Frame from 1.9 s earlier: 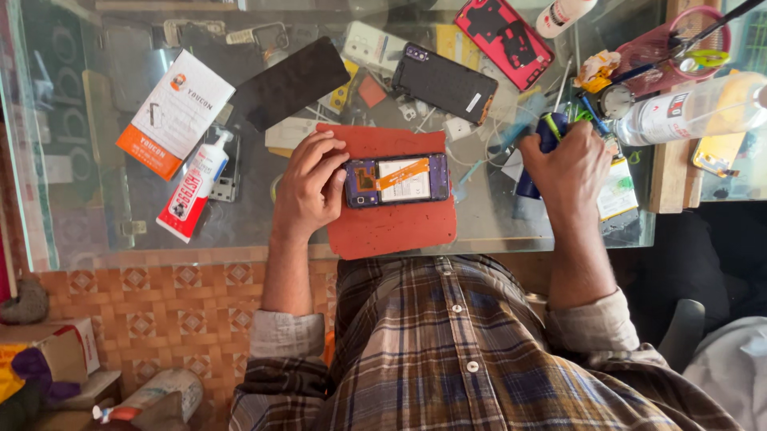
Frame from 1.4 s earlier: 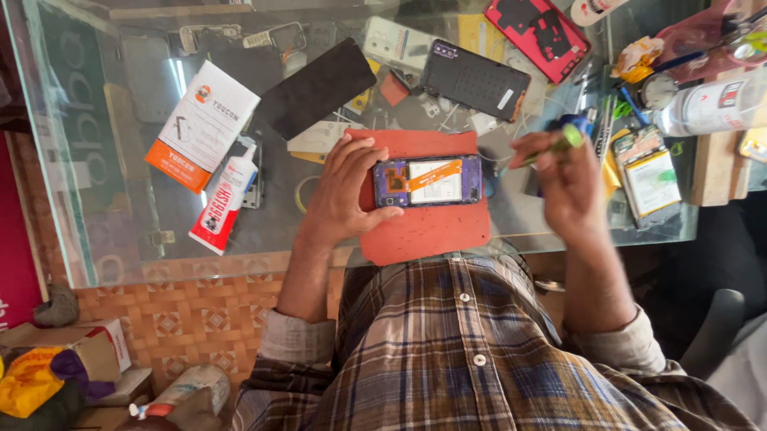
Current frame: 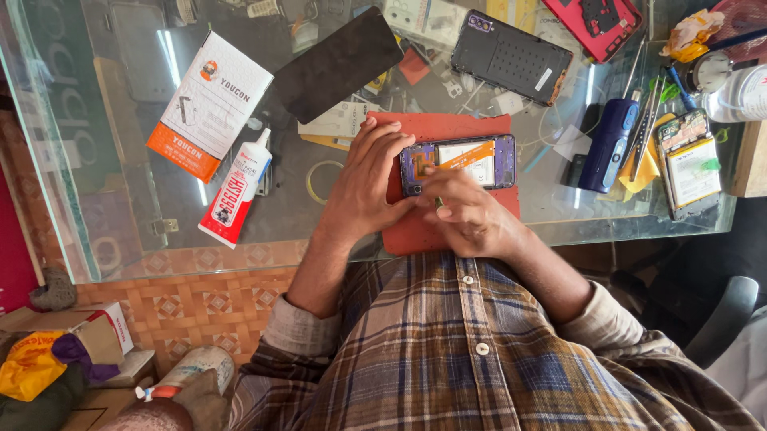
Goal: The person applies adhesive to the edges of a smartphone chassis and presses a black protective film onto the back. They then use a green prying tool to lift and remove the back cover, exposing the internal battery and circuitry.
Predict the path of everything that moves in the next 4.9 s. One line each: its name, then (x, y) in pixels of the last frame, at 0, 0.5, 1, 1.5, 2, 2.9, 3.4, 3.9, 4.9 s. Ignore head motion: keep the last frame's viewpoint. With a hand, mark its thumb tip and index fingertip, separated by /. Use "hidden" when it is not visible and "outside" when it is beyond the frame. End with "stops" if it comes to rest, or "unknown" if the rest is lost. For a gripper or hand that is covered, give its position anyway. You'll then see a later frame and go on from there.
green precision screwdriver: (437, 201) (444, 199) (451, 198) (449, 184) (474, 181) (522, 165) (555, 156) (561, 156) (465, 158)
black phone back cover with camera lenses: (512, 57) (512, 58) (447, 84) stops
left hand: (421, 198)/(412, 135) (475, 98)/(486, 65) (410, 164)/(414, 141) (425, 201)/(424, 184) (424, 199)/(426, 193) (422, 189)/(418, 177) (420, 192)/(415, 178) (432, 205)/(435, 198) (392, 146)/(402, 130)
right hand: (436, 218)/(446, 212) (422, 203)/(449, 189) (450, 205)/(453, 203) (430, 193)/(455, 170) (467, 187)/(504, 166) (508, 176)/(568, 138) (534, 167)/(605, 132) (539, 166)/(612, 133) (453, 168)/(493, 149)

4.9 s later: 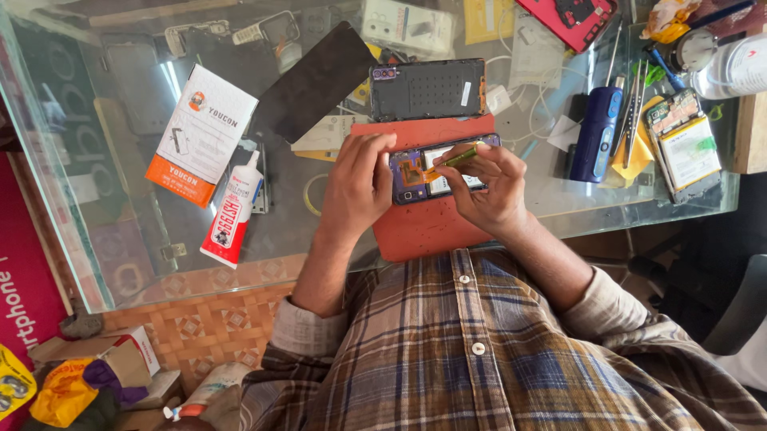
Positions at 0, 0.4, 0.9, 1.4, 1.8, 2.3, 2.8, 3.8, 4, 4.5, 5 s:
green precision screwdriver: (455, 159) (451, 154) (436, 160) (425, 175) (432, 174) (438, 160) (434, 209) (401, 225) (395, 228) (421, 210) (445, 133)
left hand: (382, 154)/(390, 137) (381, 156)/(389, 144) (377, 157)/(385, 144) (375, 156)/(385, 143) (371, 160)/(384, 144) (373, 156)/(384, 143) (395, 163)/(393, 154) (415, 165)/(411, 155) (412, 157)/(407, 152) (402, 116)/(407, 103) (395, 173)/(395, 160)
right hand: (445, 170)/(480, 148) (440, 164)/(471, 142) (424, 166)/(435, 152) (428, 175)/(428, 169) (439, 183)/(435, 174) (429, 168)/(444, 143) (427, 185)/(420, 173) (436, 237)/(420, 219) (432, 232)/(415, 211) (452, 193)/(439, 187) (433, 154)/(473, 113)

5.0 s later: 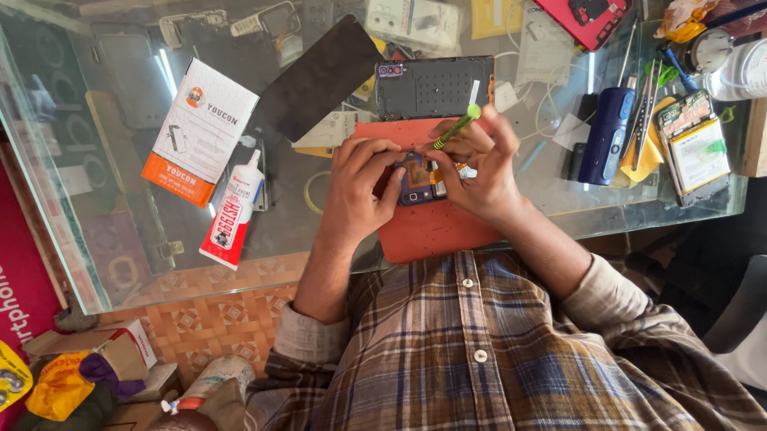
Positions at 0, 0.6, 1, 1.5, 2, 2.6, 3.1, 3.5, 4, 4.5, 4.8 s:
green precision screwdriver: (452, 132) (436, 151) (444, 141) (438, 146) (450, 138) (450, 138) (446, 140) (440, 143) (430, 149) (431, 137) (431, 138)
left hand: (399, 172)/(399, 159) (379, 167)/(392, 152) (384, 164)/(395, 151) (385, 160)/(395, 148) (387, 154)/(396, 146) (387, 151)/(396, 143) (384, 151)/(395, 146) (385, 154)/(395, 147) (411, 162)/(407, 148) (412, 164)/(416, 153) (411, 164)/(415, 155)
right hand: (438, 153)/(482, 113) (431, 156)/(441, 148) (430, 145)/(461, 128) (432, 147)/(437, 135) (432, 138)/(458, 111) (433, 135)/(461, 108) (431, 139)/(454, 116) (425, 145)/(437, 130) (426, 157)/(434, 148) (428, 147)/(433, 127) (431, 146)/(432, 128)

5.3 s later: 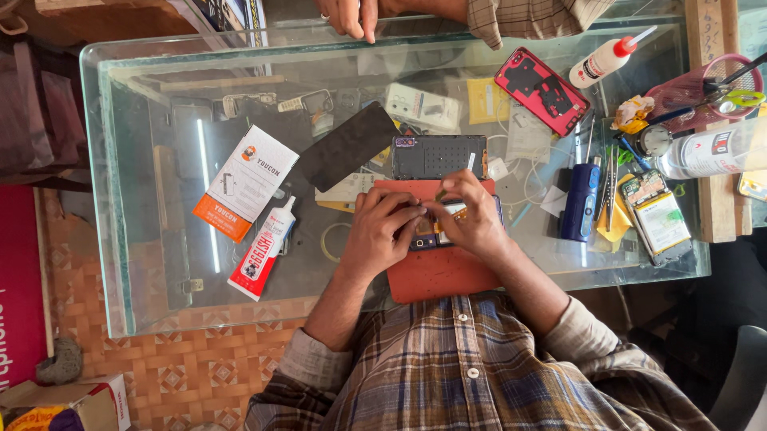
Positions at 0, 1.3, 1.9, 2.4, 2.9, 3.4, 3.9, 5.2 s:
green precision screwdriver: (440, 195) (504, 177) (507, 179) (508, 178) (514, 178) (518, 176) stops
left hand: (416, 220)/(419, 212) (423, 204)/(423, 199) (425, 192)/(420, 187) (423, 208)/(418, 205) (417, 206)/(416, 207) (416, 215)/(414, 210) (415, 206)/(409, 203) (428, 174)/(427, 171)
right hand: (430, 200)/(443, 173) (484, 183)/(529, 141) (488, 184)/(536, 140) (491, 189)/(533, 149) (497, 191)/(541, 152) stops

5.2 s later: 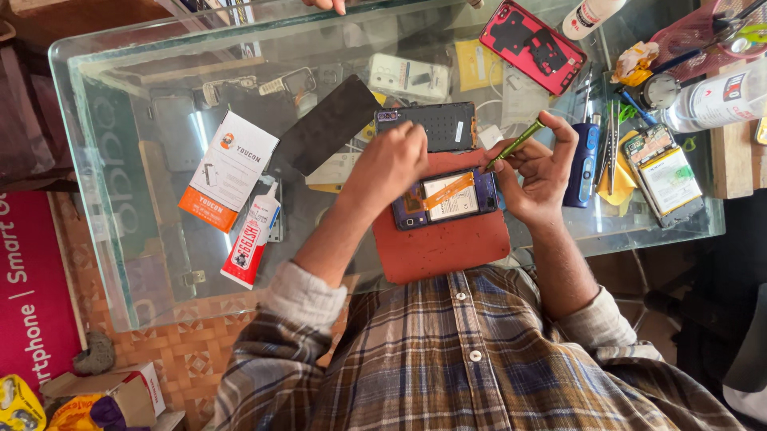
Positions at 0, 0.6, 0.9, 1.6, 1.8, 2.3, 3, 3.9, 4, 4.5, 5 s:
green precision screwdriver: (515, 145) (431, 167) (427, 166) (416, 173) (415, 189) (419, 183) (455, 165) (426, 177) (422, 180) (419, 176) (405, 194)
left hand: (420, 147)/(419, 145) (388, 203)/(383, 175) (423, 239)/(387, 172) (424, 237)/(388, 174) (424, 235)/(385, 172) (424, 236)/(386, 171) (430, 243)/(402, 189) (430, 237)/(397, 179) (429, 236)/(398, 180) (429, 235)/(395, 184) (425, 227)/(397, 183)
right hand: (492, 157)/(540, 113) (418, 183)/(445, 143) (416, 178)/(441, 141) (402, 183)/(415, 161) (415, 190)/(418, 182) (419, 195)/(421, 178) (444, 177)/(485, 133) (418, 186)/(435, 158) (416, 187)/(425, 162) (405, 186)/(424, 156) (404, 208)/(409, 194)

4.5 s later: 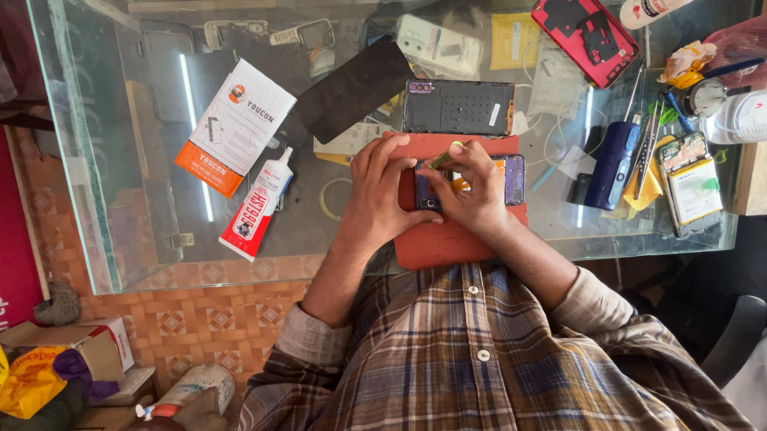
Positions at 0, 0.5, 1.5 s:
green precision screwdriver: (441, 159) (423, 176) (433, 174)
right hand: (423, 167)/(453, 139) (418, 190)/(431, 177) (426, 190)/(439, 173)

